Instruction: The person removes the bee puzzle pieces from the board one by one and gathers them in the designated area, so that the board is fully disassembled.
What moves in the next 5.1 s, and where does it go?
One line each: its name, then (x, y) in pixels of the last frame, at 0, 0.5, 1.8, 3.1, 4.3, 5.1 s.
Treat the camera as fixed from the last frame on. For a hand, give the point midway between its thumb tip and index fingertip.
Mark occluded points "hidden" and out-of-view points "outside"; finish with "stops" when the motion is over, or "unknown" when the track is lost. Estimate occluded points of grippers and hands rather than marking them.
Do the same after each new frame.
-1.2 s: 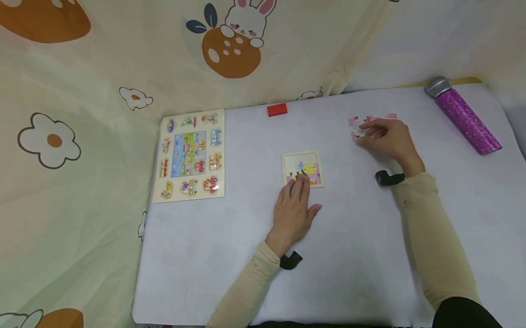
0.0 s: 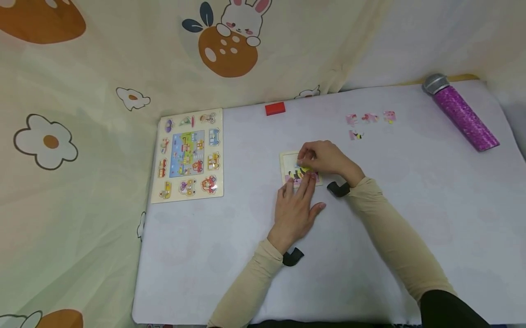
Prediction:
puzzle piece with blue wing and bee stripes: (300, 169) (299, 168) (361, 132) (370, 135) (375, 134) (375, 134)
right hand: (302, 162) (302, 163) (367, 131) (371, 134) (316, 167) (321, 159)

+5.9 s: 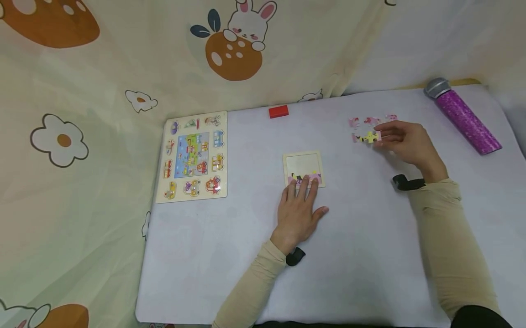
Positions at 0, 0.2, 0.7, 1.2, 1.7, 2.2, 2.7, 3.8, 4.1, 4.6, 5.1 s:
puzzle piece with yellow bee face: (372, 138) (387, 134) (396, 133) stops
pink corner puzzle piece with bee tail: (292, 178) (292, 178) (292, 178) (292, 178) (292, 178) (292, 178) (292, 178) (293, 177) (304, 167) (343, 147) (360, 146)
right hand: (379, 136) (395, 132) (404, 130) (402, 132) (397, 129) (351, 135) (302, 163) (296, 173) (307, 162) (347, 147) (367, 146)

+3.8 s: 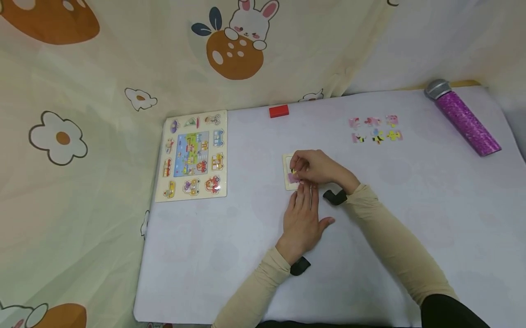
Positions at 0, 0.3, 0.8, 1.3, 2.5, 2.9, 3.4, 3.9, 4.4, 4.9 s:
pink corner puzzle piece with bee tail: (293, 177) (304, 167) (343, 147) (360, 146) (361, 151) stops
right hand: (297, 173) (307, 161) (348, 147) (367, 146) (363, 151) (322, 167) (306, 181) (305, 179) (305, 181) (305, 175)

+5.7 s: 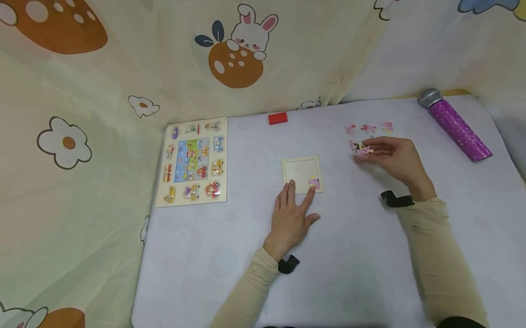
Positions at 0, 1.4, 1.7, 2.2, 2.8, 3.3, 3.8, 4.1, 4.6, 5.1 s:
pink edge puzzle piece with bee legs: (364, 149) (378, 158) stops
pink corner puzzle piece with yellow spot: (314, 184) (314, 184) (314, 184) (314, 184) (314, 184) (314, 184) (317, 180) (334, 169) (383, 156) (394, 156)
right hand: (366, 150) (386, 156) (386, 155) (338, 172) (316, 182) (315, 182) (320, 181) (339, 168) (390, 157) (399, 155)

